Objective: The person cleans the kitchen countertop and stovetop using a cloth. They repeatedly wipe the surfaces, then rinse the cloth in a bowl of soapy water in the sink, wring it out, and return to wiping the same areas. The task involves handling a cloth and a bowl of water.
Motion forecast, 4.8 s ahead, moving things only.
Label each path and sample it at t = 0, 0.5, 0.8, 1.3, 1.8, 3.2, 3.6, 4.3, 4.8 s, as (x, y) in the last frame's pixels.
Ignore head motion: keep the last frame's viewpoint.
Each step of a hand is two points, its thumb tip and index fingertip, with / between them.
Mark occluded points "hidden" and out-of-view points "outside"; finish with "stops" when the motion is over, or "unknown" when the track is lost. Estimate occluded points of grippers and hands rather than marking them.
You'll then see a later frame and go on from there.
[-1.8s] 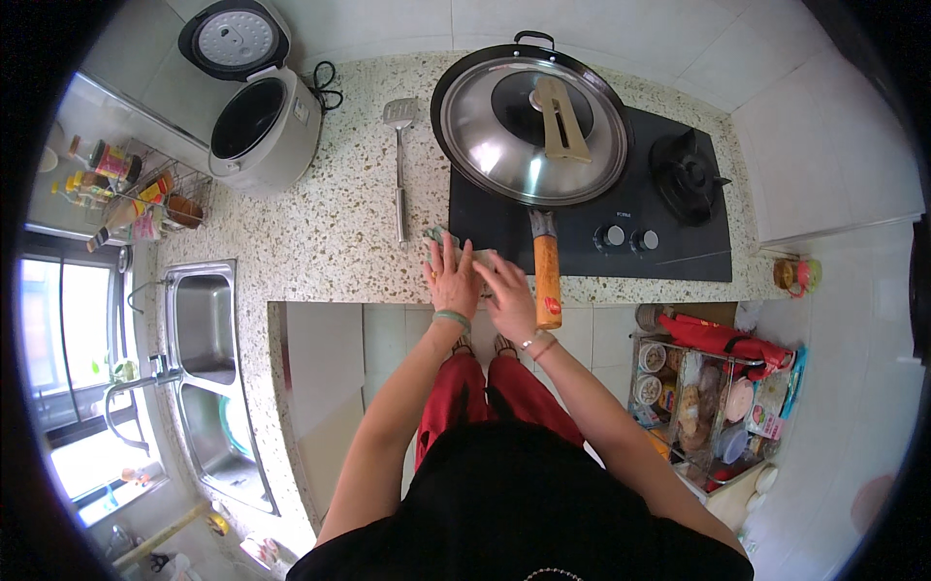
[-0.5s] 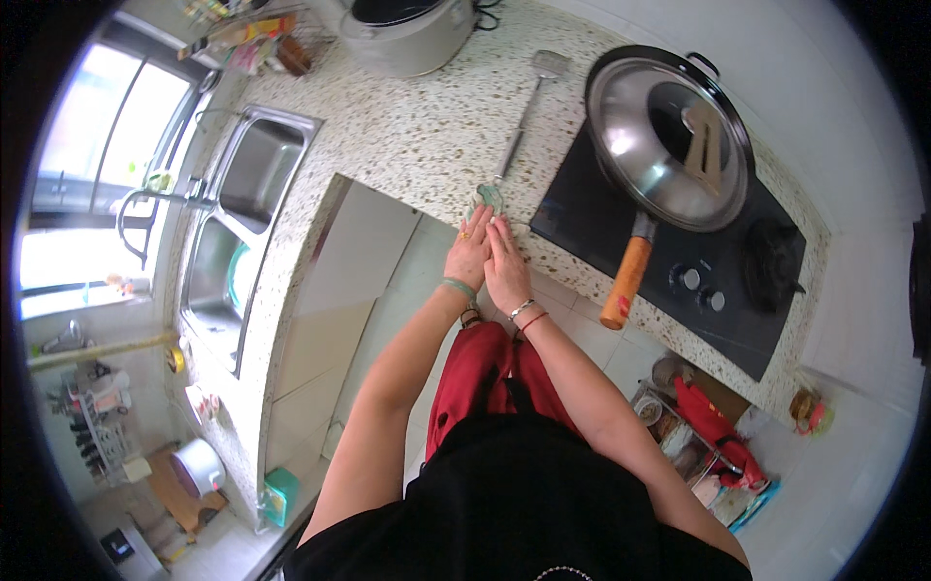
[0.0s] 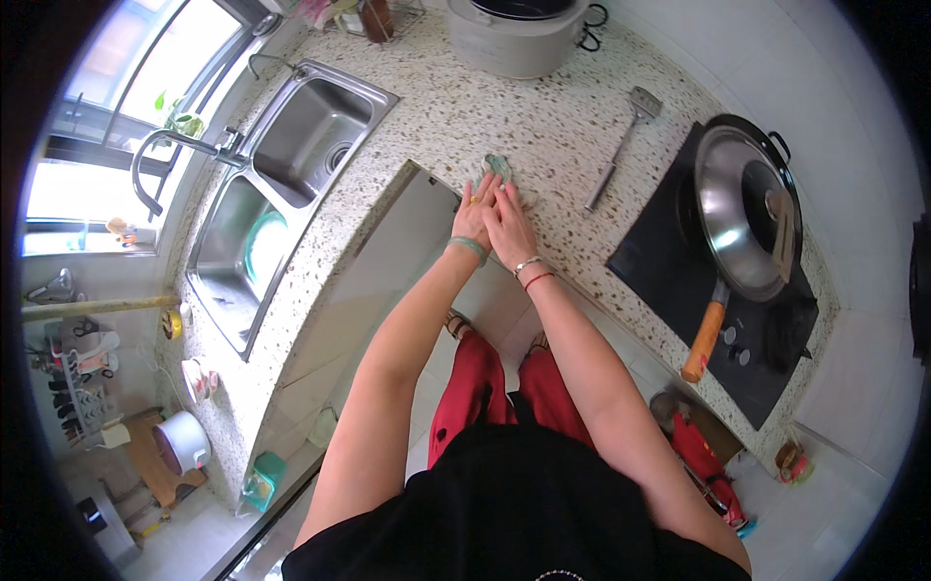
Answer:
small greenish-white cloth: (496, 168) (387, 135) (348, 178) (282, 282) (311, 147) hidden hidden (280, 254) hidden
left hand: (504, 217)/(505, 185) (412, 171)/(406, 145) (371, 215)/(364, 187) (297, 307)/(291, 290) (321, 161)/(318, 144) (381, 206)/(380, 206) (332, 179)/(337, 180) (292, 267)/(286, 258) (304, 264)/(298, 259)
right hand: (483, 206)/(495, 185) (376, 166)/(389, 146) (341, 216)/(350, 190) (288, 300)/(283, 291) (316, 141)/(318, 138) (349, 206)/(346, 208) (334, 190)/(330, 196) (291, 255)/(280, 252) (291, 245)/(289, 246)

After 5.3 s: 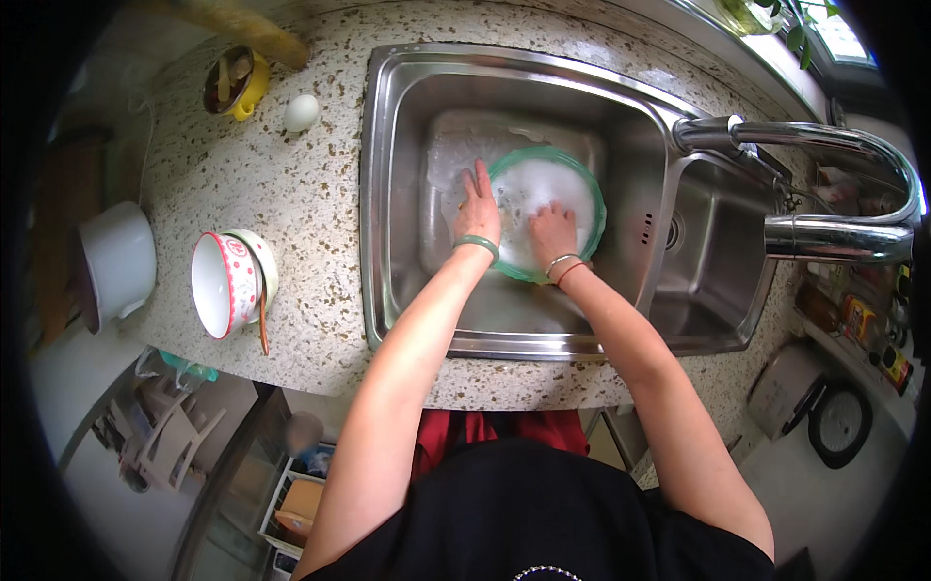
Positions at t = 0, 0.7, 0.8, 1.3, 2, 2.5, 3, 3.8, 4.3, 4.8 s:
small greenish-white cloth: hidden hidden (495, 210) hidden hidden hidden (481, 192) (564, 173) (512, 205) (462, 239)
green plastic bowl: (541, 212) (535, 220) (533, 222) (533, 226) (523, 217) (523, 212) (520, 213) (517, 215) (509, 210) (508, 208)
left hand: (480, 211)/(475, 161) (474, 179)/(471, 206) (476, 182)/(469, 205) (471, 212)/(468, 191) (465, 215)/(456, 190) (465, 213)/(454, 188) (457, 189)/(451, 190) (462, 220)/(456, 189) (438, 181)/(454, 200) (458, 190)/(456, 191)
right hand: (535, 225)/(535, 223) (506, 219)/(503, 222) (515, 211)/(511, 212) (532, 263)/(534, 258) (505, 203)/(503, 199) (520, 249)/(517, 245) (480, 203)/(483, 195) (560, 194)/(559, 183) (497, 207)/(496, 199) (460, 257)/(463, 243)

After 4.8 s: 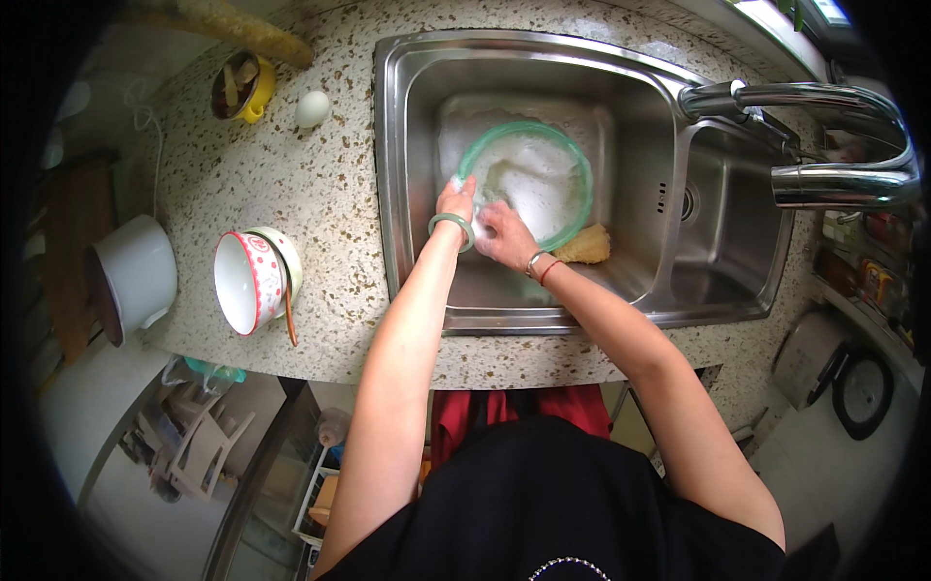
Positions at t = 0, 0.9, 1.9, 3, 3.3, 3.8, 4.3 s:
small greenish-white cloth: (482, 221) hidden hidden hidden (538, 196) (545, 178) (567, 198)
green plastic bowl: (525, 187) (524, 187) (523, 181) (520, 182) (523, 184) (528, 182) (569, 168)
left hand: (474, 173)/(472, 175) (496, 253)/(488, 230) (496, 234)/(492, 227) (509, 230)/(505, 227) (512, 241)/(516, 238) (524, 240)/(523, 237) (541, 204)/(531, 200)
right hand: (481, 238)/(483, 224) (534, 231)/(531, 228) (520, 219)/(519, 217) (548, 213)/(544, 211) (558, 200)/(547, 195) (562, 177)/(552, 169) (584, 220)/(583, 201)

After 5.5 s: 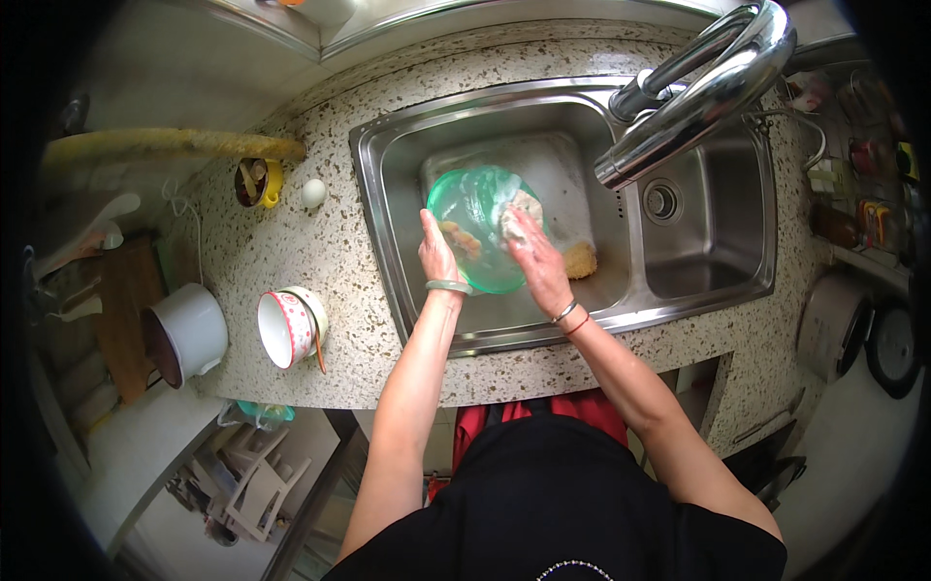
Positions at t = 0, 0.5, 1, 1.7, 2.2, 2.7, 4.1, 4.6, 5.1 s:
small greenish-white cloth: (521, 212) (503, 158) (485, 232) (532, 172) (545, 215) (504, 194) (532, 210) (522, 206) (511, 208)
green plastic bowl: (484, 228) (496, 237) (490, 221) (495, 242) (482, 229) (494, 191) (508, 217) stops
left hand: (420, 212)/(452, 227) (435, 214)/(465, 232) (442, 211)/(470, 221) (420, 212)/(454, 230) (411, 222)/(442, 222) (469, 188)/(493, 198) (494, 208)/(513, 211) (506, 196)/(501, 209) (512, 205)/(500, 189)
right hand: (514, 244)/(513, 214) (509, 162)/(506, 159) (485, 263)/(481, 232) (536, 168)/(521, 174) (539, 240)/(546, 217) (498, 230)/(493, 198) (548, 201)/(542, 196) (539, 192)/(535, 215) (536, 201)/(531, 212)

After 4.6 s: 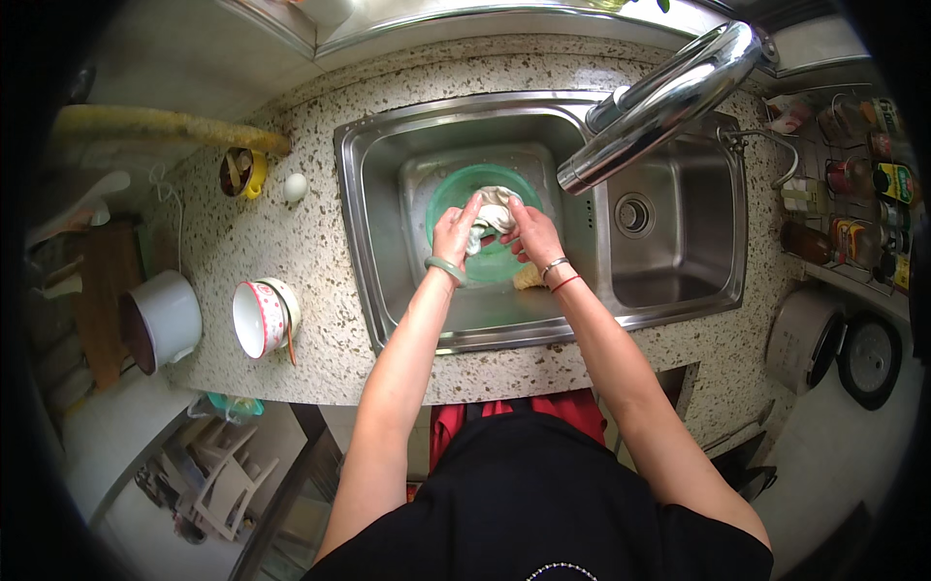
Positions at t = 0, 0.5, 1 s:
left hand: (479, 202)/(473, 215) (485, 211)/(474, 196) (587, 168)/(584, 153)
right hand: (511, 200)/(507, 222) (508, 208)/(503, 218) (650, 132)/(617, 168)

